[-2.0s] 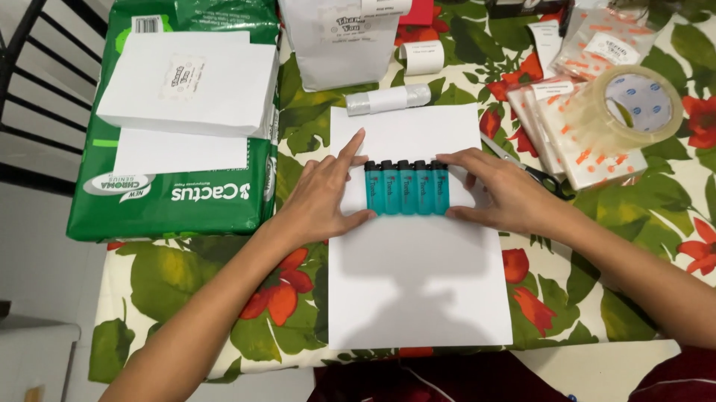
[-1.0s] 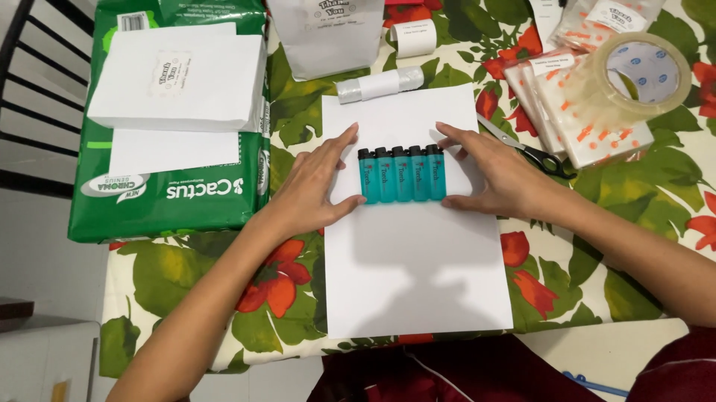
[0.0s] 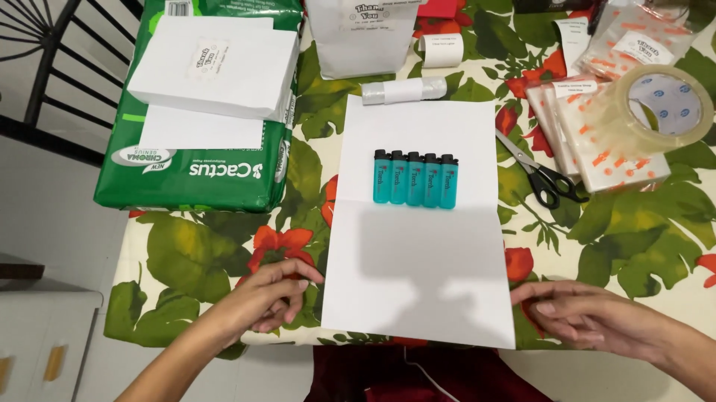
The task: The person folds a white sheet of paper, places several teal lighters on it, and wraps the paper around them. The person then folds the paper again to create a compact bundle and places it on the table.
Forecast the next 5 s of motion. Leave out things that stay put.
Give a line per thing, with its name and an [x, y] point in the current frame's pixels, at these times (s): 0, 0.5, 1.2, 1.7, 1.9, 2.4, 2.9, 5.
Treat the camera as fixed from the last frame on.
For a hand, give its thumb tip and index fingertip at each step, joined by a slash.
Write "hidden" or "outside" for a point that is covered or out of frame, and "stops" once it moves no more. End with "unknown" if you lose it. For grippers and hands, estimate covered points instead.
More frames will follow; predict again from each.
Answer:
white sheet of paper: [417, 218] [430, 198] [419, 156] [420, 155] [422, 156] [423, 155] [426, 147] [437, 193]
left hand: [304, 285]/[319, 286] [317, 233]/[342, 216] [406, 208]/[405, 161] [407, 202]/[399, 157] [404, 203]/[398, 158] [386, 176]/[375, 130] [363, 155]/[334, 106] [363, 224]/[375, 219]
right hand: [539, 311]/[509, 303] [540, 276]/[496, 254] [462, 218]/[440, 190] [422, 155]/[420, 124] [415, 136]/[420, 100] [422, 123]/[424, 105] [430, 116]/[430, 103] [558, 244]/[583, 181]

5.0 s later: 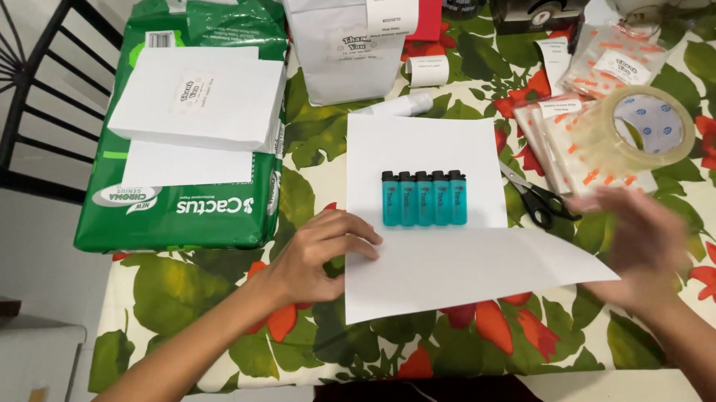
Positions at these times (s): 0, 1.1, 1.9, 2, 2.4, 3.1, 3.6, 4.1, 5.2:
white sheet of paper: [436, 223] [424, 169] stops
left hand: [363, 259]/[375, 254] [382, 182]/[339, 105] [414, 211]/[407, 169] [413, 211]/[406, 169] [414, 221]/[408, 168] [414, 226]/[412, 170] [409, 228]/[418, 168] [411, 231]/[422, 169] [413, 205]/[387, 154]
right hand: [561, 269]/[581, 204] [472, 197]/[521, 116] [449, 222]/[438, 171] [449, 223]/[440, 173] [451, 221]/[442, 176] [449, 232]/[436, 172] [448, 232]/[439, 168] [450, 231]/[441, 169] [447, 228]/[454, 167]

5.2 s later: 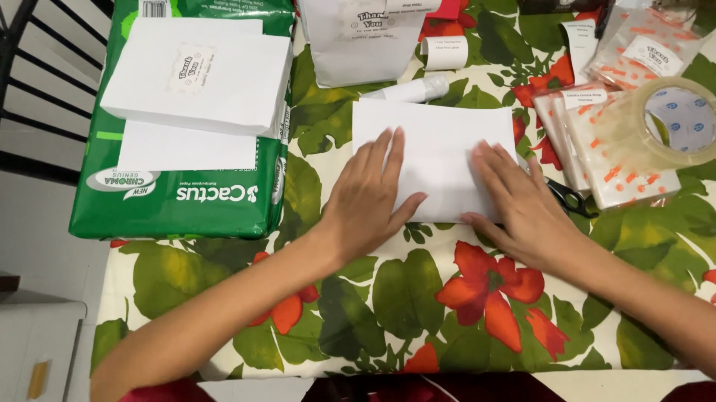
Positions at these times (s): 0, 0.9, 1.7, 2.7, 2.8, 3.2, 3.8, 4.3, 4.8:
left hand: [428, 196]/[402, 140] [420, 227]/[403, 174] [433, 209]/[425, 161] [412, 227]/[419, 163] [413, 227]/[419, 163] [416, 229]/[418, 165] [415, 229]/[422, 163] [413, 228]/[430, 163] [413, 225]/[437, 165]
right hand: [461, 220]/[472, 156] [466, 232]/[473, 175] [457, 230]/[442, 169] [463, 228]/[450, 169] [462, 229]/[448, 167] [462, 224]/[451, 170] [462, 228]/[450, 170] [461, 228]/[451, 166] [463, 229]/[457, 166]

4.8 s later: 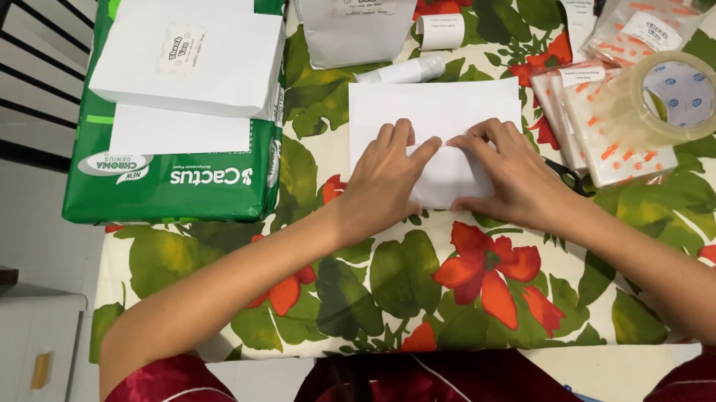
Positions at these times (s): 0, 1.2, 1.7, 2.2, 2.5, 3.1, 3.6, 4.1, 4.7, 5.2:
white sheet of paper: [436, 144] [435, 144] [436, 152] [438, 158] [438, 162] [438, 162] [439, 155] [449, 164] [442, 161] [436, 163]
left hand: [410, 206]/[434, 145] [414, 206]/[443, 166] [427, 199]/[445, 175] [397, 193]/[388, 171] [366, 172]/[374, 177] [349, 159]/[353, 150] [443, 219]/[446, 194] [434, 203]/[464, 194] [432, 198]/[458, 192] [430, 204]/[429, 201]
right hand: [460, 210]/[454, 145] [457, 209]/[458, 163] [451, 206]/[449, 171] [448, 209]/[447, 183] [448, 211]/[448, 183] [454, 214]/[450, 188] [454, 213]/[452, 187] [537, 189]/[551, 137] [485, 225]/[485, 189] [448, 217]/[441, 185]

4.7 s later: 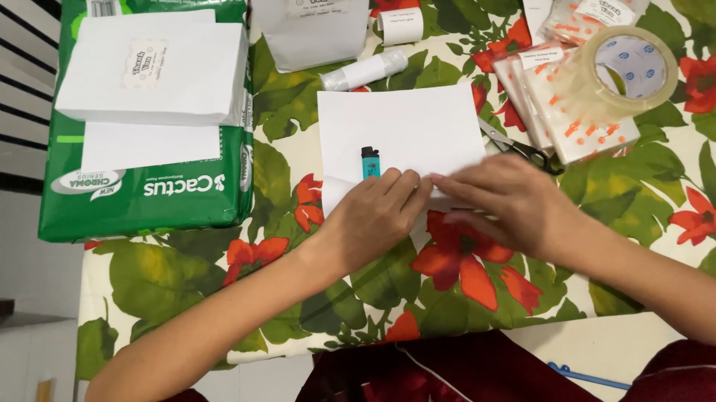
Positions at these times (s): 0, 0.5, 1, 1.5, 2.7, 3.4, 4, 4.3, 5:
left hand: [400, 188]/[423, 180] [398, 194]/[396, 190] [341, 181]/[343, 178] [361, 194]/[358, 154] [365, 190]/[372, 181] [343, 193]/[360, 165] [361, 206]/[372, 180] [364, 205]/[378, 175] [359, 202]/[370, 182]
right hand: [453, 210]/[446, 174] [419, 206]/[407, 175] [421, 207]/[416, 194] [423, 208]/[415, 190] [404, 208]/[395, 183] [400, 200]/[404, 188] [400, 203]/[404, 191] [400, 204]/[408, 193] [417, 211]/[418, 197]

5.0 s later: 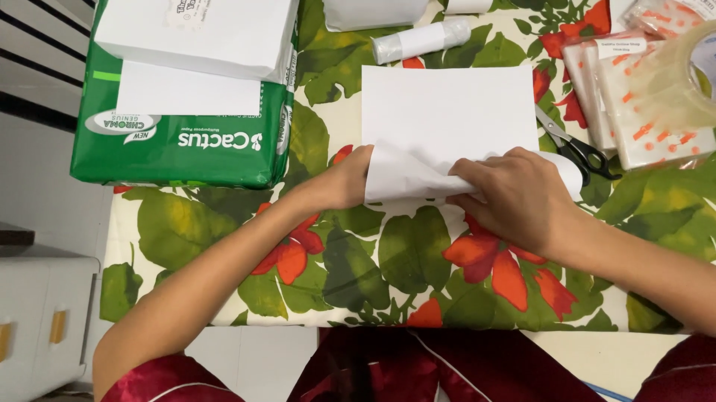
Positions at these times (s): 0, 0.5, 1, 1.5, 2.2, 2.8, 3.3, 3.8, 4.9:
white sheet of paper: [452, 138] [448, 139] [448, 139] [451, 141] [450, 155] [453, 160] [457, 168] stops
left hand: [404, 179]/[416, 160] [383, 179]/[408, 153] [405, 198]/[375, 161] [403, 196]/[401, 160] [382, 132]/[355, 87] [428, 234]/[439, 205] [437, 259]/[439, 243] [445, 269]/[454, 206] [371, 182]/[371, 159]
right hand: [460, 197]/[463, 182] [440, 197]/[457, 176] [437, 197]/[464, 185] [432, 198]/[437, 177] [449, 212]/[438, 201] [454, 226]/[447, 206] [450, 268]/[449, 215] [460, 289]/[467, 212] [477, 271]/[470, 257]

